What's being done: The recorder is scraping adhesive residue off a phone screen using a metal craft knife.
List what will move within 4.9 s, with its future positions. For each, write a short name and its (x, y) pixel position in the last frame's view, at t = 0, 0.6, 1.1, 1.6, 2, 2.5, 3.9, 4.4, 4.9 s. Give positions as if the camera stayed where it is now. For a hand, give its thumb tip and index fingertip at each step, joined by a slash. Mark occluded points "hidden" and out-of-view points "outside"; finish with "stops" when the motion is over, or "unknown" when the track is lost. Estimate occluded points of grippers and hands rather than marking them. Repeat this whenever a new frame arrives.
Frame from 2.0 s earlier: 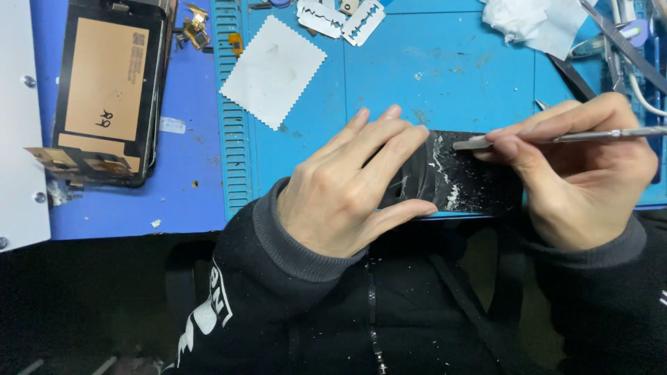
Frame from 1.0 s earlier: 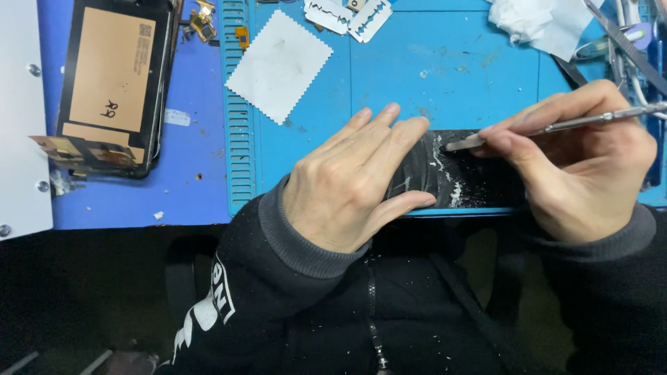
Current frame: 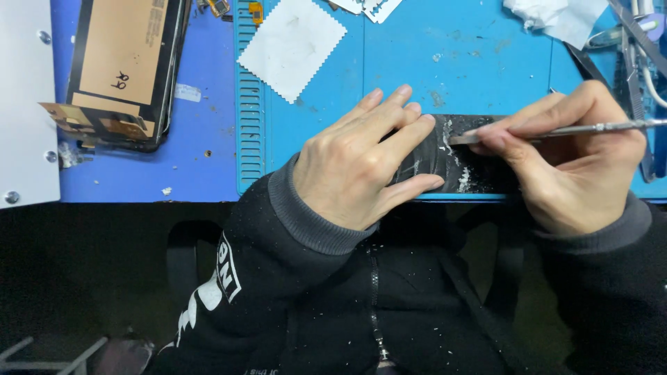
metal craft knife: (578, 130) (583, 133) (576, 139) (570, 139) (576, 138) (581, 140) (582, 142) (574, 145) (572, 137)
right hand: (501, 127)/(538, 124) (498, 127)/(535, 126) (496, 131)/(534, 137) (493, 131)/(530, 133) (493, 129)/(529, 131) (495, 129)/(531, 134) (497, 128)/(531, 133) (493, 132)/(530, 135) (491, 129)/(525, 134)

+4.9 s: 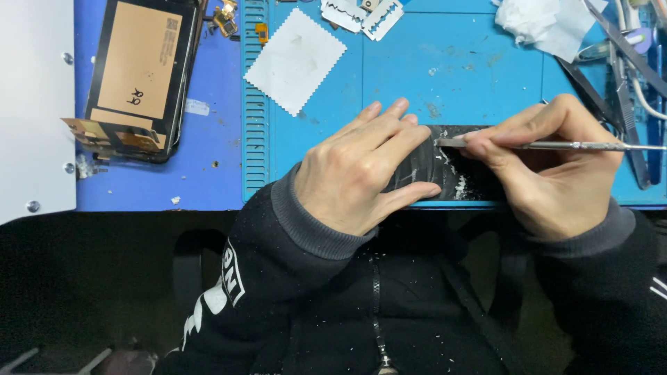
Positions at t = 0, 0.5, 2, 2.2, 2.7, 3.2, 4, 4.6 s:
metal craft knife: (560, 146) (573, 147) (564, 152) (554, 151) (560, 157) (561, 159) (556, 154) (555, 154)

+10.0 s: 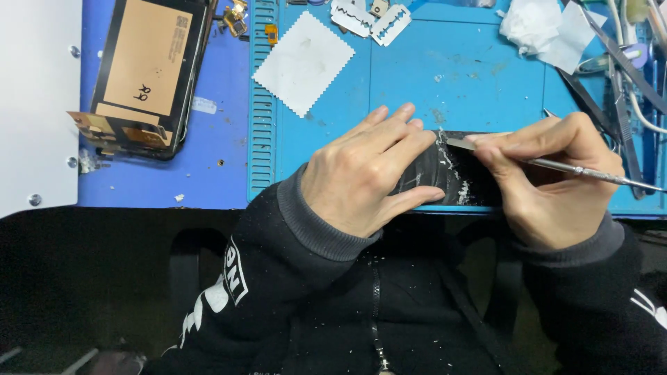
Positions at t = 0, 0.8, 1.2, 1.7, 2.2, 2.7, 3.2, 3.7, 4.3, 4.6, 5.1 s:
metal craft knife: (568, 169) (563, 174) (558, 170) (554, 176) (558, 168) (564, 177) (561, 173) (554, 170) (589, 164) (611, 159) (608, 159)
black phone screen panel: (453, 168) (451, 167) (450, 166) (448, 166) (450, 166) (451, 167) (449, 165) (451, 162) (455, 152) (459, 160) (479, 152)
left hand: (439, 197)/(429, 134) (437, 196)/(427, 133) (436, 196)/(425, 133) (436, 196)/(425, 133) (437, 196)/(425, 133) (439, 197)/(425, 133) (437, 196)/(424, 132) (438, 195)/(425, 131) (435, 174)/(437, 97) (451, 192)/(450, 109) (442, 169)/(461, 99)
right hand: (485, 141)/(522, 150) (479, 145)/(515, 155) (472, 142)/(510, 151) (474, 146)/(513, 155) (475, 137)/(515, 149) (478, 142)/(515, 154) (477, 142)/(513, 152) (476, 139)/(513, 145) (513, 128)/(552, 128) (518, 121)/(549, 128) (526, 120)/(556, 115)

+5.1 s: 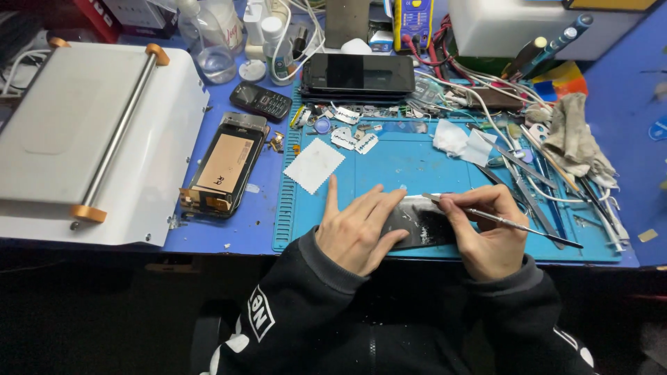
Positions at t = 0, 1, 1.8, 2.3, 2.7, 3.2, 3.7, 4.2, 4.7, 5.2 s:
metal craft knife: (500, 221) (529, 230) (520, 226) (509, 233) (501, 229) (495, 213) (504, 220) (514, 230) (515, 229) (495, 245)
black phone screen panel: (420, 222) (422, 218) (415, 230) (412, 242) (412, 244) (399, 233) (397, 227) (406, 242) (403, 238) (396, 240)
left hand: (402, 236)/(401, 191) (393, 221)/(402, 178) (396, 228)/(393, 181) (396, 231)/(415, 198) (394, 233)/(406, 194) (382, 254)/(381, 206) (381, 241)/(385, 206) (393, 269)/(391, 222) (388, 258)/(394, 217) (385, 258)/(390, 217)
right hand: (447, 203)/(462, 198) (473, 197)/(496, 204) (470, 196)/(495, 202) (452, 205)/(477, 211) (447, 205)/(470, 206) (454, 215)/(478, 196) (472, 219)/(484, 219) (489, 234)/(497, 229) (482, 231)/(492, 228) (451, 247)/(469, 241)

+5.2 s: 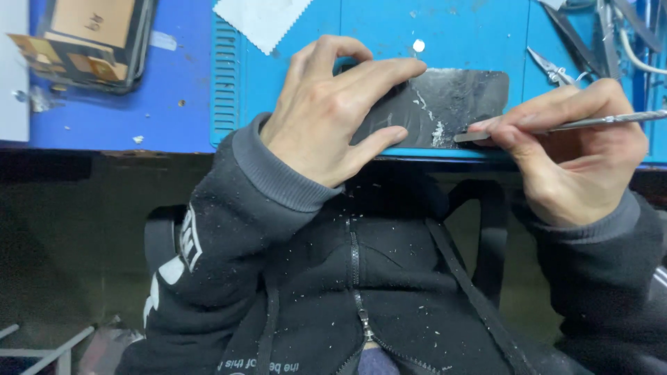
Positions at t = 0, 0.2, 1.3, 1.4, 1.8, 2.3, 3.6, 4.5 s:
metal craft knife: (589, 122) (571, 133) (568, 130) (558, 135) (553, 129) (553, 134) (563, 128) (558, 133)
left hand: (396, 134)/(416, 66) (392, 127)/(412, 87) (394, 134)/(392, 108) stops
right hand: (504, 121)/(543, 112) (492, 123)/(530, 114) (488, 126)/(526, 119) (486, 126)/(522, 120) (489, 127)/(524, 118) (484, 128)/(520, 124) (484, 131)/(518, 122) (478, 134)/(510, 126)

